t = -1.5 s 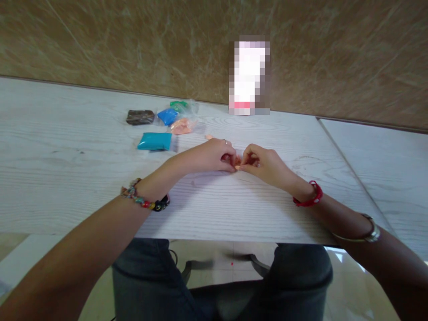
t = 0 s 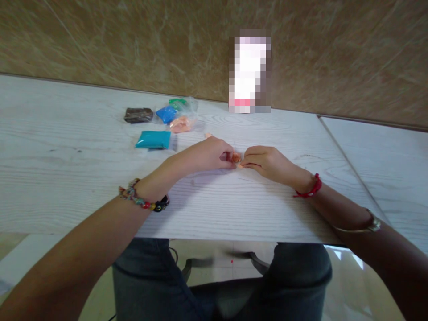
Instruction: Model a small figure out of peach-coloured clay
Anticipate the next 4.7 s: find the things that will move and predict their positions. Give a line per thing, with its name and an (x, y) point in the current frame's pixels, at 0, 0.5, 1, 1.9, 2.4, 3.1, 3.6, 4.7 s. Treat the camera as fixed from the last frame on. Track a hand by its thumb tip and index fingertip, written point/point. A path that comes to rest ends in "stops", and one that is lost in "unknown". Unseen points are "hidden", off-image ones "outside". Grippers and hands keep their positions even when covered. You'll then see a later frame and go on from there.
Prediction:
right hand: (243, 164)/(240, 169) (243, 164)/(242, 170) (248, 163)/(244, 166) (249, 173)/(243, 171) (248, 171)/(241, 170) (245, 168)/(241, 169) (242, 167)/(242, 168) (240, 160)/(241, 166)

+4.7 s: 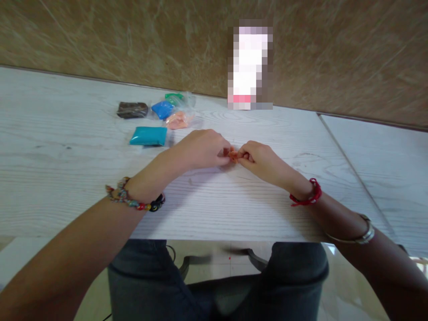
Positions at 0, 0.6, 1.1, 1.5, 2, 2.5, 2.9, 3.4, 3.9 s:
left hand: (231, 160)/(221, 159) (229, 150)/(225, 145) (231, 156)/(238, 146) (233, 154)/(240, 143) (233, 157)/(241, 145) stops

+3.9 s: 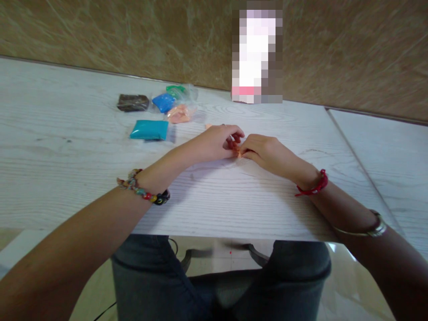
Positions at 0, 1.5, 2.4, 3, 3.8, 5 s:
right hand: (242, 154)/(241, 159) (246, 159)/(241, 158) (249, 160)/(235, 158) (242, 155)/(239, 155) stops

